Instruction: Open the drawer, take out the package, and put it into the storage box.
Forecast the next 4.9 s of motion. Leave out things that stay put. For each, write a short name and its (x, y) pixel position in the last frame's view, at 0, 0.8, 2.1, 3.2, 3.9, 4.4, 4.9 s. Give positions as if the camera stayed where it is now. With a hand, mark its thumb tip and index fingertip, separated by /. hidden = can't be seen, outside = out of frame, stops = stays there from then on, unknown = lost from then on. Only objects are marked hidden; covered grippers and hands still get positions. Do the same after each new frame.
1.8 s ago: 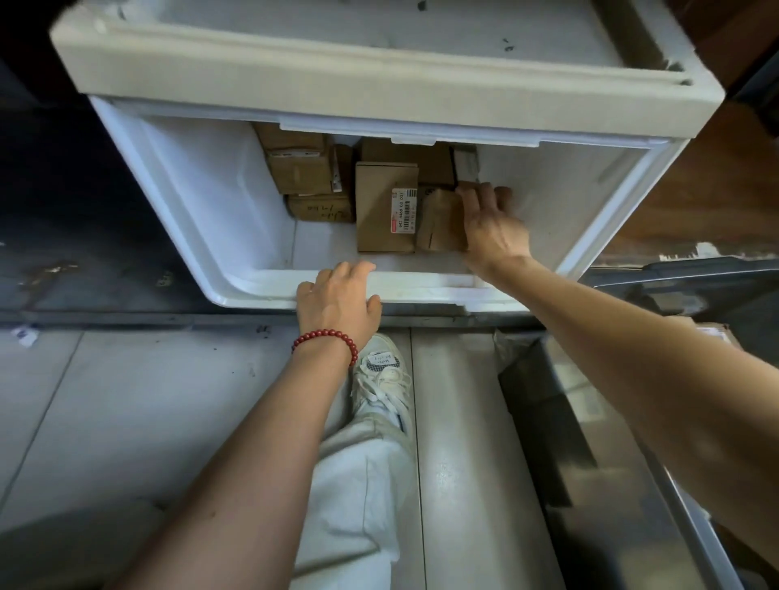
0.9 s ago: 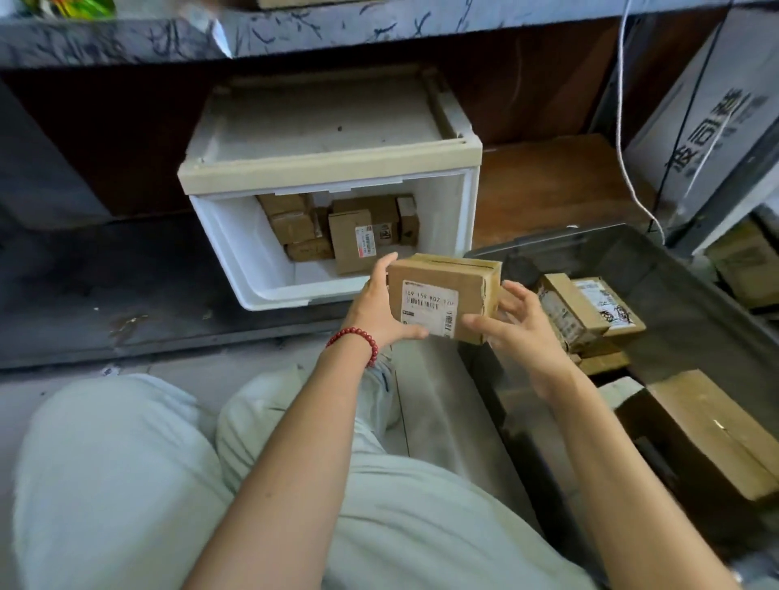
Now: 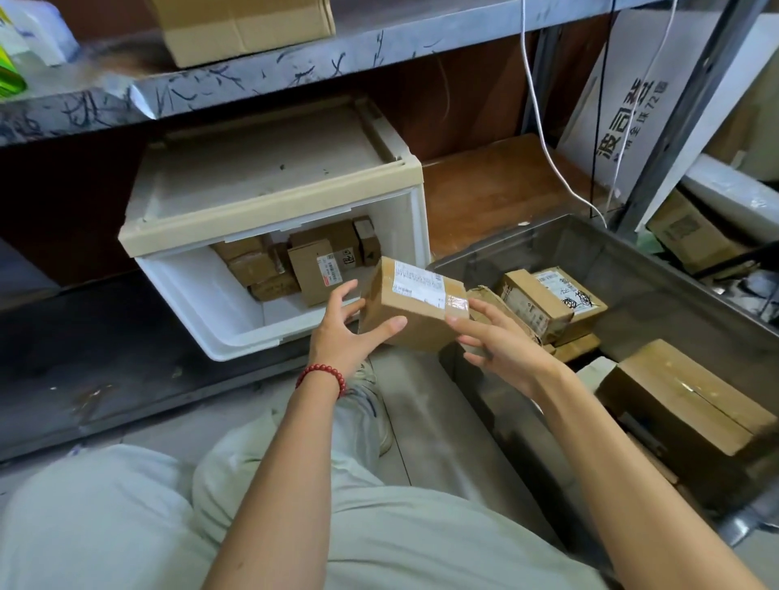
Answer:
small taped cardboard box: (416, 304) (469, 289) (615, 348) (607, 351) stops
left hand: (402, 318)/(358, 277) (451, 278)/(422, 263) (629, 321)/(595, 318) (519, 296)/(507, 287) (315, 305)/(301, 299) (315, 297)/(295, 292) (323, 290)/(309, 290)
right hand: (441, 319)/(457, 297) (512, 279)/(521, 268) (658, 309)/(679, 300) (545, 304)/(552, 295) (374, 292)/(382, 282) (343, 293)/(350, 277) (320, 288)/(331, 277)

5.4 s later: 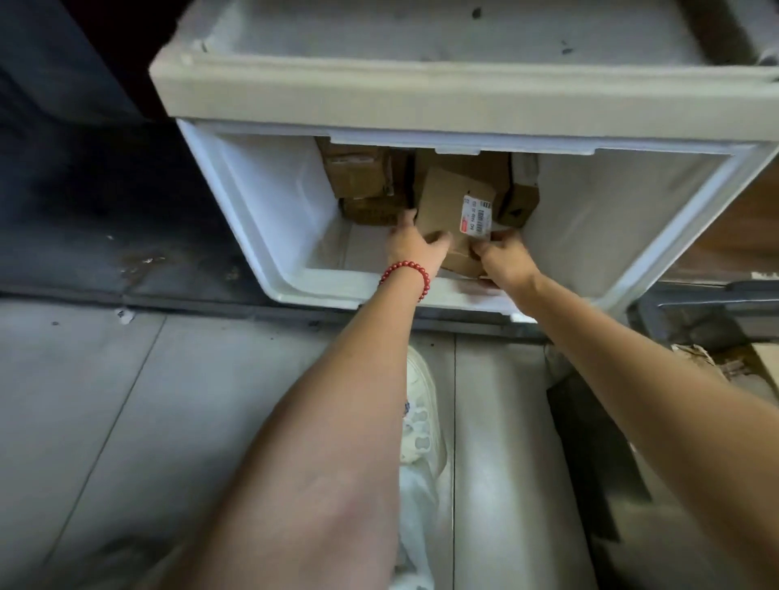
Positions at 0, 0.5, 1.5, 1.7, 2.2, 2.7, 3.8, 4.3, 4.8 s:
flat cardboard box with red-and-white label: (455, 220) (487, 322) (497, 406) (503, 402) (490, 410) (510, 402) outside (755, 437) (753, 433)
left hand: (448, 233)/(418, 209) (440, 320)/(431, 284) (486, 454)/(418, 348) (461, 482)/(418, 355) (427, 386)/(408, 355) (424, 370)/(425, 350) outside (741, 405)/(722, 351) (737, 425)/(722, 353)
right hand: (468, 238)/(476, 238) (550, 339)/(584, 306) (580, 437)/(587, 405) (578, 438)/(587, 407) (598, 432)/(594, 412) (624, 432)/(633, 407) outside outside outside

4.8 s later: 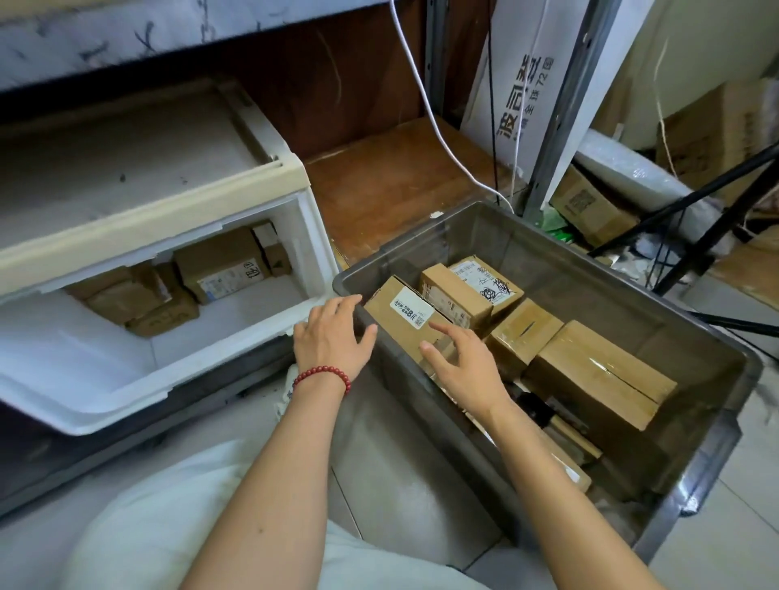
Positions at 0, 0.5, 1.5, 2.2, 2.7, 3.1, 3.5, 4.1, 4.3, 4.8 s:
cardboard box with blue-marked label and handwriting: (222, 264) (222, 264) (222, 264) (224, 267) (226, 287) (205, 357) (213, 422) (216, 367) (220, 371) (183, 383)
left hand: (372, 319)/(356, 289) (261, 362)/(240, 335) (212, 304)/(189, 275) (214, 291)/(183, 280) (210, 299)/(186, 300) (160, 363)/(153, 361) (126, 418)/(136, 408) (118, 375)/(104, 361) (137, 382)/(115, 362) (113, 377)/(89, 367)
right hand: (421, 340)/(427, 319) (325, 360)/(325, 334) (243, 294)/(242, 262) (243, 271)/(273, 246) (245, 287)/(262, 264) (237, 341)/(265, 319) (283, 343)/(281, 368) (311, 327)/(276, 345) (300, 337)/(280, 343) (268, 362)/(261, 344)

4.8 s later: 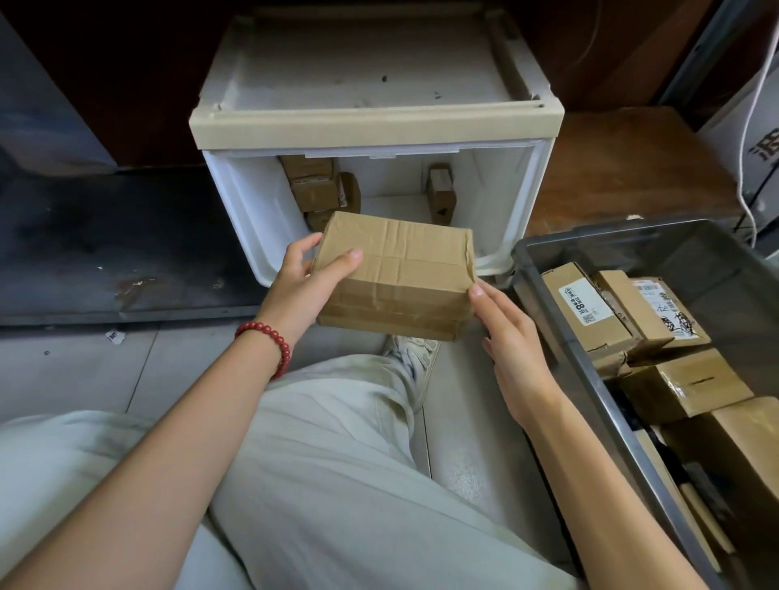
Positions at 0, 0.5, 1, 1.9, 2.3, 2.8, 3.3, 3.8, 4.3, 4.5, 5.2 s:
cardboard box with blue-marked label and handwriting: (394, 276) (414, 302) (462, 282) (764, 330) (732, 334) (683, 291) stops
left hand: (357, 246)/(328, 231) (382, 309)/(334, 236) (414, 232)/(396, 206) (752, 288)/(755, 254) (738, 292)/(750, 280) (676, 294)/(690, 266) (614, 273)/(607, 252) (455, 269)/(446, 251) (339, 246)/(330, 224) (355, 232)/(346, 212) (376, 225)/(371, 216)
right hand: (475, 290)/(466, 272) (485, 292)/(503, 270) (543, 284)/(548, 263) outside (741, 365)/outside (701, 314)/(755, 307) (689, 323)/(725, 303) (544, 263)/(549, 256) (424, 249)/(437, 232) (417, 238)/(433, 217) (420, 214)/(436, 184)

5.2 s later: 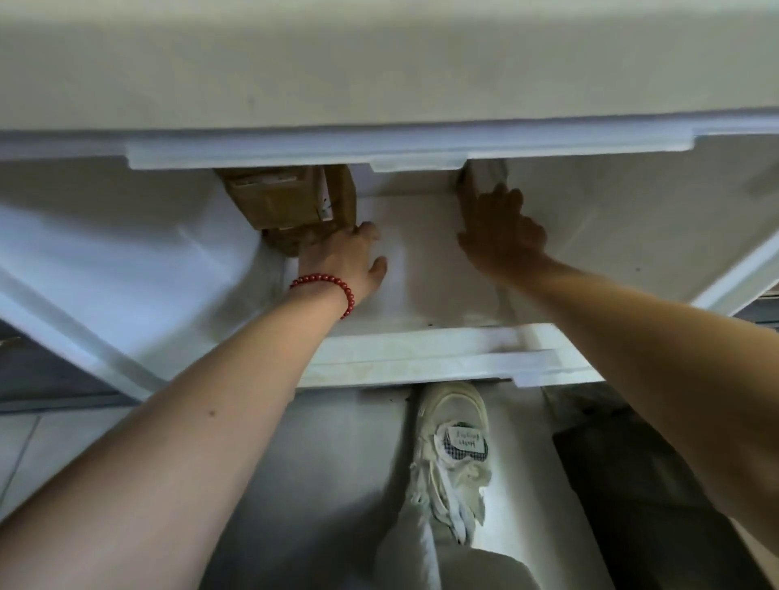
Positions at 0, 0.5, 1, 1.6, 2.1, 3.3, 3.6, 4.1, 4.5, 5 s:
slim cardboard box with green logo: (483, 186) (471, 196) (472, 199) (546, 362) outside hidden hidden hidden hidden outside
left hand: (382, 256)/(374, 237) (376, 270)/(372, 250) (358, 278)/(353, 254) (407, 406)/(393, 323) outside outside outside outside/(697, 569) outside outside
right hand: (455, 232)/(483, 182) (478, 212)/(487, 187) (457, 228)/(457, 216) (594, 415)/(601, 375) unknown

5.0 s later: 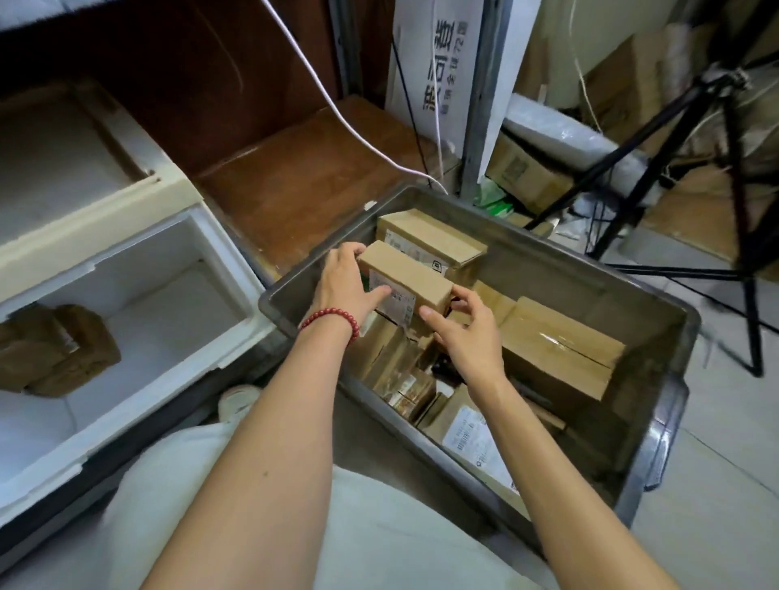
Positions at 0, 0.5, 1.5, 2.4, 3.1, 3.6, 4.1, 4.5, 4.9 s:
slim cardboard box with green logo: (404, 283) (386, 285) (366, 304) hidden hidden hidden hidden hidden hidden
square-ended cardboard box with white label: (34, 353) (34, 353) (34, 353) (34, 353) (34, 353) (29, 353) (49, 343) (72, 340) (82, 379)
left hand: (387, 286)/(364, 247) (367, 285)/(356, 264) (162, 450)/(150, 429) (51, 448)/(2, 417) (72, 387)/(9, 365) (60, 362)/outside (59, 366)/outside (75, 365)/outside (62, 396)/(11, 382)
right hand: (425, 304)/(450, 278) (396, 302)/(423, 282) (239, 402)/(252, 367) (85, 407)/(92, 360) (92, 374)/(87, 334) (57, 363)/(48, 315) (64, 364)/(59, 312) (85, 367)/(82, 323) (108, 412)/(97, 354)

